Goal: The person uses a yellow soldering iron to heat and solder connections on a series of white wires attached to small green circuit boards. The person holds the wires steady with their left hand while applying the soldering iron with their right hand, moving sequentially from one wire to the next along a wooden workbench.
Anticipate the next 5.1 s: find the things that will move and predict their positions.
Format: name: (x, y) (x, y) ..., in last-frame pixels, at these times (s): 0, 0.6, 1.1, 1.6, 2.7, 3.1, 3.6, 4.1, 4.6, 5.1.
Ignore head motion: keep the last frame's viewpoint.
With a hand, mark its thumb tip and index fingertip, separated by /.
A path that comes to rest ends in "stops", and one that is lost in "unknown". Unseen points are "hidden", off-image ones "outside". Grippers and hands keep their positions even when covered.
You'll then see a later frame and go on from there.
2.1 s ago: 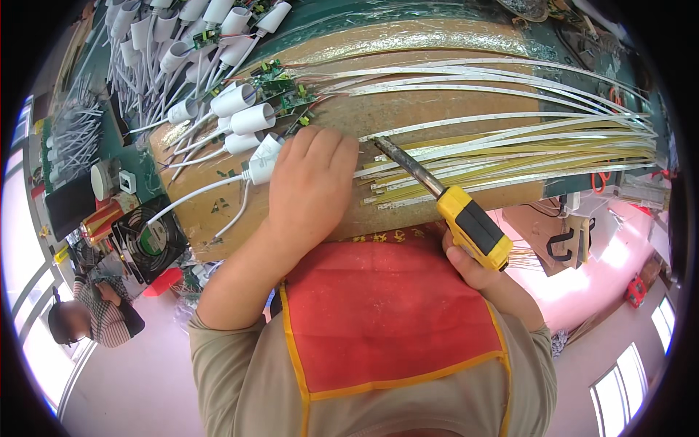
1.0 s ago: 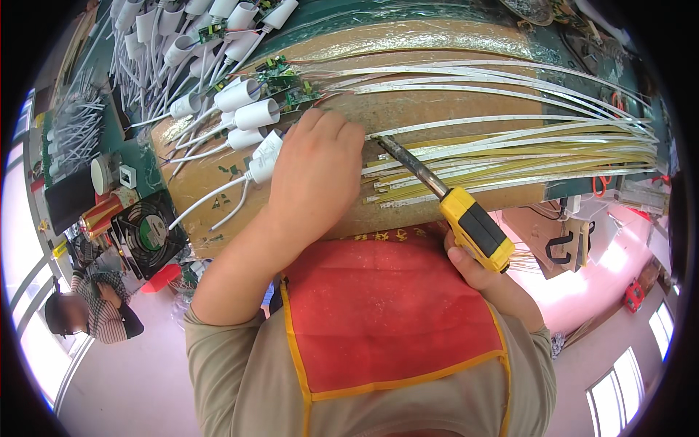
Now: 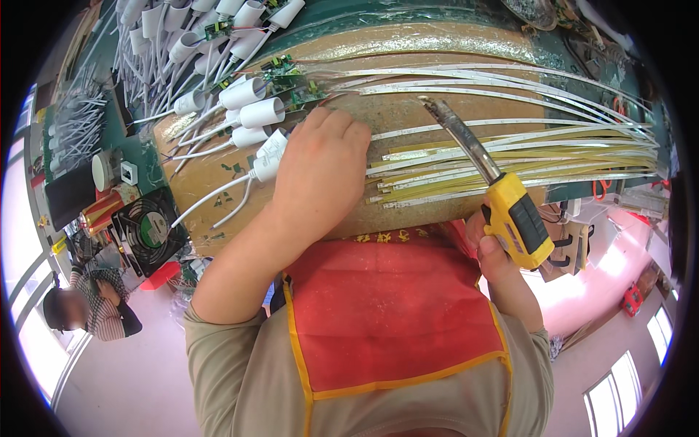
yellow soldering iron: (505, 194) (511, 182) (507, 174) (523, 175) (534, 167) stops
white end cap with cable and circuit board: (269, 158) (270, 157) (270, 158) (267, 158) (280, 130) stops
white end cap with cable and circuit board: hidden hidden hidden hidden (223, 75) (203, 150) (264, 192) (267, 190) (267, 190) (257, 193)
long white LED strip: hidden hidden hidden hidden hidden hidden hidden (527, 128) (520, 107) (520, 107)
left hand: (356, 148)/(358, 142) (358, 142)/(359, 140) (358, 142)/(359, 140) (351, 143)/(360, 134) (225, 84)/(238, 60) (218, 147)/(224, 118) (353, 181)/(356, 162) (379, 157)/(373, 148) (359, 169)/(359, 151) (331, 184)/(334, 169)
right hand: (476, 240)/(481, 213) (485, 233)/(488, 183) (485, 228)/(488, 180) (503, 227)/(498, 178) (517, 213)/(503, 170) (515, 218)/(504, 171) stops

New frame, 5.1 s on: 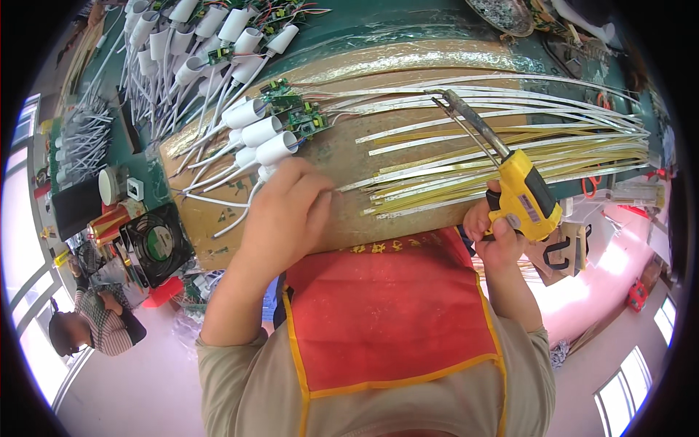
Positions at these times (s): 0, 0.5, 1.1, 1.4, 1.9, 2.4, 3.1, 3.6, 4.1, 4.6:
yellow soldering iron: (517, 170) (453, 161) (434, 160) (423, 163) (422, 158) (418, 166) (437, 169) (426, 177) (416, 179) (470, 177)
white end cap with cable and circuit board: (258, 208) (295, 220) (320, 227) (319, 229) (326, 232) (322, 234) (321, 233) (323, 233) (327, 233) (292, 222)
left hand: (326, 199)/(329, 184) (371, 226)/(366, 194) (387, 241)/(386, 204) (386, 238)/(386, 202) (389, 233)/(391, 215) (387, 232)/(389, 223) (386, 229)/(386, 221) (388, 230)/(388, 223) (391, 234)/(390, 226) (361, 202)/(357, 194)
right hand: (500, 224)/(489, 178) (420, 231)/(425, 206) (409, 233)/(415, 192) (403, 234)/(412, 187) (404, 233)/(412, 183) (404, 239)/(411, 185) (404, 237)/(414, 188) (405, 238)/(416, 201) (401, 232)/(410, 217) (428, 250)/(443, 204)

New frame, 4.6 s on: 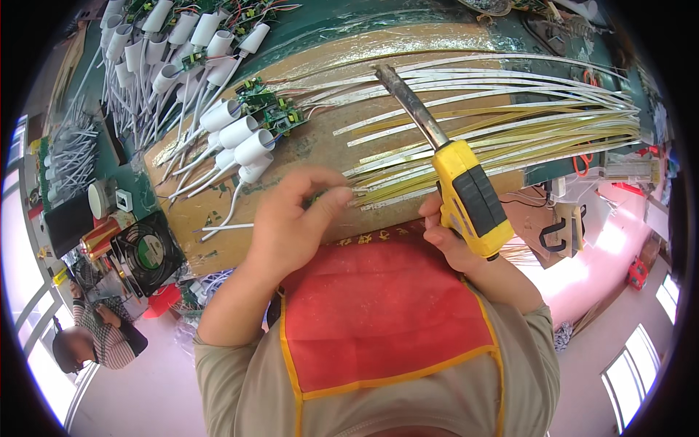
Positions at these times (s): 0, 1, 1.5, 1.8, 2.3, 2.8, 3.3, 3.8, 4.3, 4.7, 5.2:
yellow soldering iron: (454, 162) (427, 189) (432, 188) (431, 189) (433, 188) (439, 185) (433, 187) (428, 186) stops
white end cap with cable and circuit board: (273, 220) (241, 163) (243, 163) (242, 163) (243, 163) (243, 162) (243, 162) (242, 164) (243, 165) (252, 181) (251, 182)
left hand: (342, 195)/(338, 187) (319, 141)/(317, 138) (322, 141)/(322, 138) (324, 140)/(322, 137) (324, 140)/(322, 137) (324, 140)/(322, 137) (322, 142)/(323, 135) (319, 149)/(325, 137) (318, 144)/(312, 139) (324, 141)/(317, 139) (324, 141)/(317, 139)
right hand: (416, 238)/(428, 190) (421, 247)/(425, 223) (422, 242)/(428, 210) (422, 241)/(428, 210) (424, 241)/(429, 219) (429, 237)/(432, 220) (424, 238)/(428, 219) (423, 237)/(426, 214) stops

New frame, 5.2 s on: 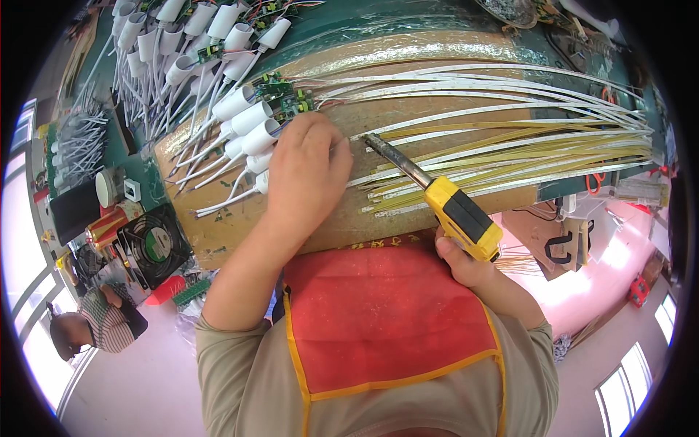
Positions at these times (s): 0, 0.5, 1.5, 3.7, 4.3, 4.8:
right hand: (433, 244)/(438, 220) (429, 250)/(436, 220) (437, 248)/(442, 239) (434, 246)/(439, 219) stops

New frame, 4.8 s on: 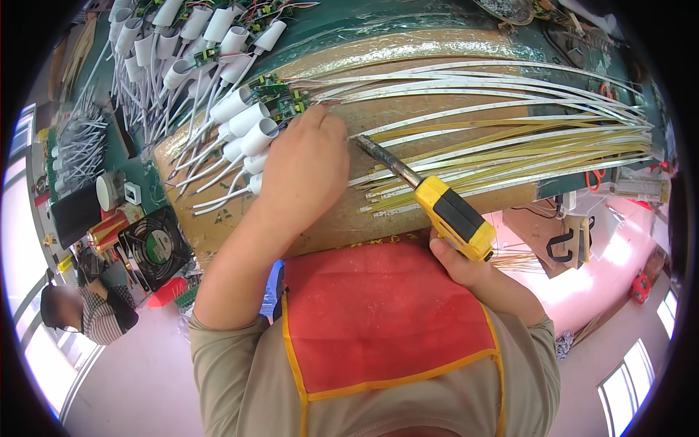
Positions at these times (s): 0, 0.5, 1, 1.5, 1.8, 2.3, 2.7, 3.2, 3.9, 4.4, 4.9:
yellow soldering iron: (434, 193) (491, 173) (504, 161) (502, 157) (503, 157) (505, 156) (507, 158) (510, 162) stops
white end cap with cable and circuit board: (259, 182) (260, 184) (260, 184) (260, 185) (259, 185) (256, 148) stops
long white LED strip: (491, 105) (492, 105) (494, 105) (496, 105) (496, 106) (489, 91) stops
long white LED strip: hidden hidden hidden hidden hidden hidden hidden hidden (520, 130) (507, 123) (507, 123)
right hand: (426, 245)/(434, 215) (465, 233)/(464, 215) (486, 219)/(483, 164) (484, 215)/(482, 175) (489, 216)/(482, 162) stops

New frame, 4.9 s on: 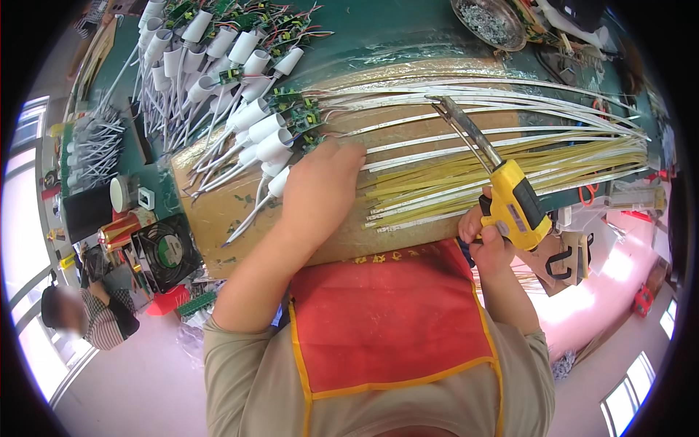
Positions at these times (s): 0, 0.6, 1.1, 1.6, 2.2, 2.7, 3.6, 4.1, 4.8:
yellow soldering iron: (507, 179) (507, 177) (506, 180) (507, 176) (495, 179) (435, 209) (431, 202) (428, 201) (435, 199)
white end cap with cable and circuit board: hidden (215, 73) (222, 85) (279, 211) (273, 163) stops
long white LED strip: (505, 130) (489, 129) stops
left hand: (357, 164)/(356, 155) (223, 90)/(215, 70) (229, 125)/(234, 103) (342, 215)/(349, 201) (329, 181)/(340, 171) (329, 172)/(338, 162) stops
right hand: (487, 232)/(483, 184) (488, 230)/(483, 183) (487, 230)/(483, 184) (488, 230)/(483, 183) (472, 235)/(473, 191) (428, 265)/(435, 253) (428, 257)/(432, 236) (426, 256)/(431, 236) (429, 253)/(434, 242)

